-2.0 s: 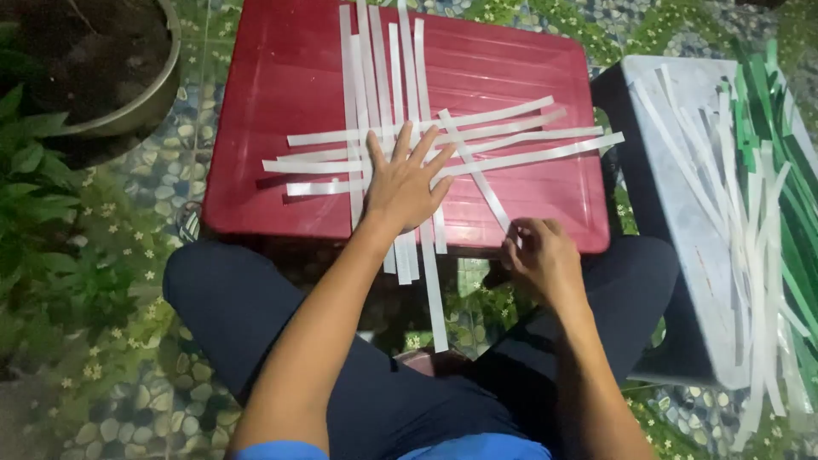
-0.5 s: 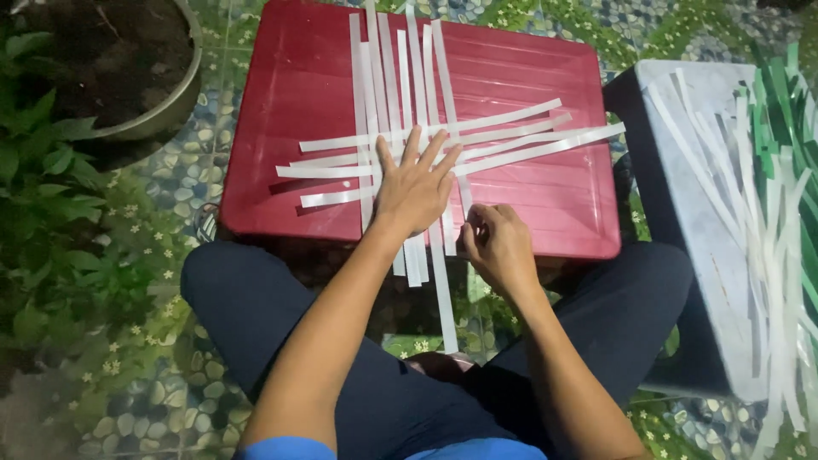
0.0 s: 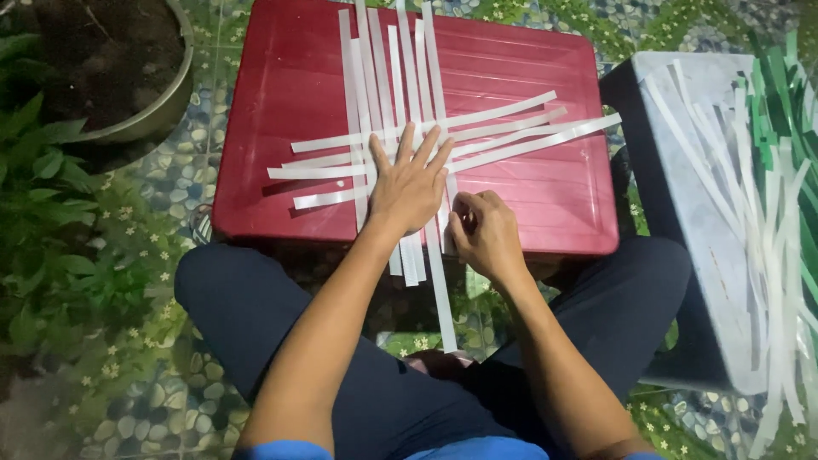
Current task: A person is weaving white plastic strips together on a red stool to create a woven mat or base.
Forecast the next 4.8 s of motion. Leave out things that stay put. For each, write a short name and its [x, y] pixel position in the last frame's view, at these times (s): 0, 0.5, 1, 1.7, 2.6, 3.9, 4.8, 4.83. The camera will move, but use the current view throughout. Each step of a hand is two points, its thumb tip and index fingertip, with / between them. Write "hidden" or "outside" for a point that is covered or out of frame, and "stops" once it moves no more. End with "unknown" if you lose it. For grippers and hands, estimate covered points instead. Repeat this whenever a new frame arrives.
single white plastic strip: [441, 125] [442, 130] [424, 127] [437, 151] [436, 151] [437, 147] stops
right hand: [451, 218]/[454, 213] [464, 200]/[466, 185] [444, 146]/[443, 114] [448, 178]/[460, 148] [445, 174]/[451, 144] [450, 167]/[455, 138] [445, 258]/[438, 255] [447, 258]/[439, 255]

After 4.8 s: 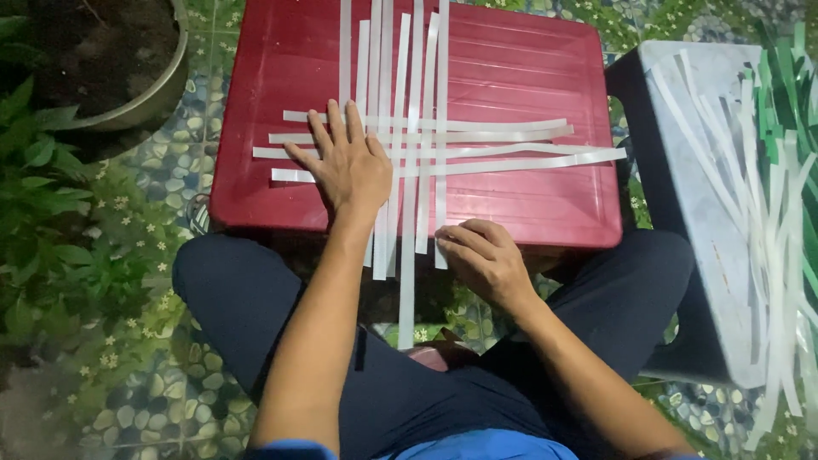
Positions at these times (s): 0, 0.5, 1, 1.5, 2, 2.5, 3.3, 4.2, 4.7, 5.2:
single white plastic strip: [441, 133] [488, 230] [543, 269] [599, 308] [576, 313] [518, 294] [498, 287] [589, 304] [587, 306] [595, 304]
right hand: [448, 250]/[440, 247] [551, 348]/[550, 332] outside [549, 172]/[553, 153] [547, 180]/[554, 166] [495, 153]/[515, 151] [463, 171]/[464, 169] [588, 204]/[591, 196] [582, 204]/[584, 194] [588, 198]/[589, 194]

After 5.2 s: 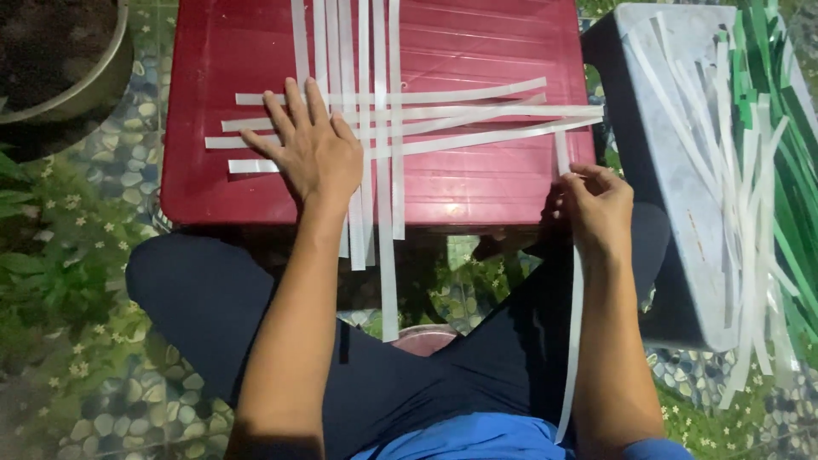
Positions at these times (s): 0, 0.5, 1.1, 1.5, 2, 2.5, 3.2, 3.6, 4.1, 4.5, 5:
woven white strip lattice: [363, 125] [363, 125] [363, 125] [363, 125] [363, 125] [363, 125] [363, 125] [360, 129] [354, 127] [339, 122] [339, 122]
single white plastic strip: [578, 281] [567, 304] [577, 288] [557, 278] [511, 275] [486, 267] [512, 264] [521, 261] [511, 265] [496, 265] [461, 238]
left hand: [337, 116]/[307, 77] [336, 118]/[307, 79] [335, 116]/[306, 77] [337, 116]/[305, 77] [336, 116]/[306, 77] [338, 115]/[308, 73] [376, 138]/[411, 109] [392, 134]/[406, 100] [381, 139]/[410, 115] [382, 130]/[400, 88] [393, 126]/[403, 89]
right hand: [568, 173]/[569, 169] [514, 215]/[511, 206] [543, 192]/[539, 184] [530, 167]/[527, 159] [474, 182]/[474, 167] [438, 163]/[436, 160] [461, 167]/[455, 171] [477, 163]/[471, 162] [463, 168]/[460, 168] [458, 160]/[457, 156] [428, 134]/[422, 150]

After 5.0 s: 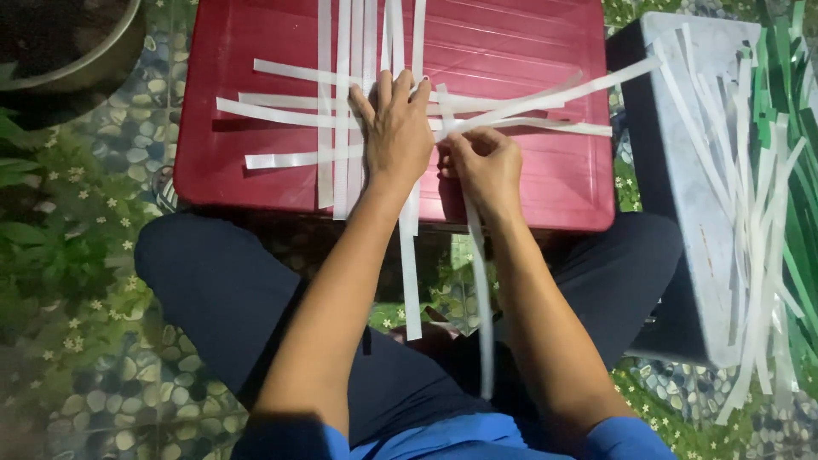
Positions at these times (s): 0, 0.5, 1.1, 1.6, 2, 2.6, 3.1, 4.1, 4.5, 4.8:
woven white strip lattice: [378, 118] [378, 118] [378, 118] [378, 118] [378, 118] [378, 118] [378, 118] [378, 118] [356, 57] [359, 58]
single white plastic strip: [476, 238] [465, 236] [447, 162] [436, 111] [428, 85] [426, 74] stops
left hand: [413, 120]/[427, 83] [402, 122]/[426, 83] [342, 38]/outside [393, 110]/[381, 69] [390, 94]/[379, 52] [392, 92]/[380, 47] [391, 90]/[380, 47] [369, 84]/[366, 55] [352, 91]/[365, 59] [351, 93]/[365, 60]
right hand: [450, 131]/[444, 146] [473, 285]/[469, 290] [453, 202]/[455, 193] [442, 144]/[437, 141] [432, 111]/[430, 108] [423, 128]/[426, 104] [425, 126]/[424, 99] [424, 91]/[417, 86] [426, 92]/[419, 83] [429, 88]/[420, 73]

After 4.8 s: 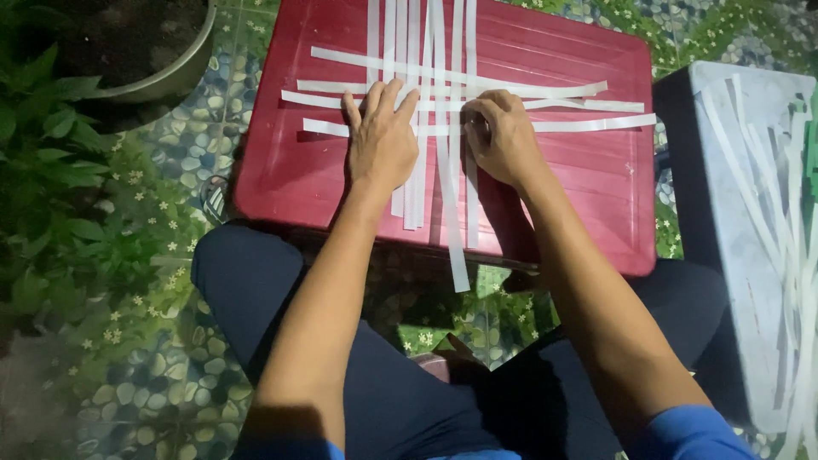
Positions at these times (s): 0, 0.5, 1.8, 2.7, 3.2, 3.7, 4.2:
woven white strip lattice: [424, 102] [425, 105] [423, 112] stops
single white plastic strip: [472, 107] [473, 109] [470, 124] stops
left hand: [399, 123]/[416, 94] [393, 121]/[407, 105] [384, 122]/[399, 109] [407, 110]/[388, 81] [405, 109]/[393, 100] [418, 107]/[390, 66] [408, 106]/[386, 82]
right hand: [473, 124]/[467, 109] [464, 124]/[446, 107] [452, 149]/[448, 120] [454, 153]/[447, 106] [454, 154]/[449, 106] [454, 153]/[448, 89] [457, 153]/[447, 96]

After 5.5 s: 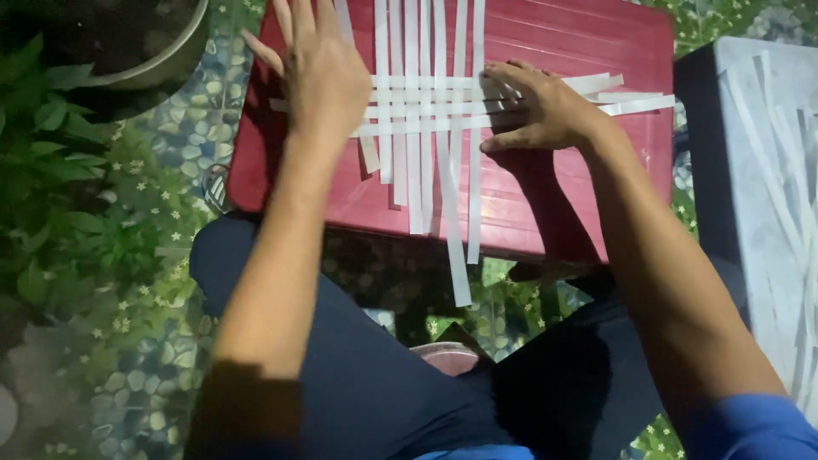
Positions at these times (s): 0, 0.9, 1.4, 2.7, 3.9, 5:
woven white strip lattice: [421, 103] [419, 101] [423, 102] [408, 105] [418, 120] [422, 118]
single white plastic strip: [477, 120] [476, 115] [473, 117] [458, 119] [475, 124] [475, 124]
left hand: [322, 62]/outside [354, 156]/[352, 59] [371, 174]/[361, 49] [348, 172]/[351, 62] [382, 175]/[377, 49] [391, 173]/[373, 38]
right hand: [491, 151]/[486, 69] [487, 150]/[479, 73] [484, 150]/[475, 75] [473, 139]/[462, 82] [412, 167]/[390, 90] [425, 159]/[412, 85]

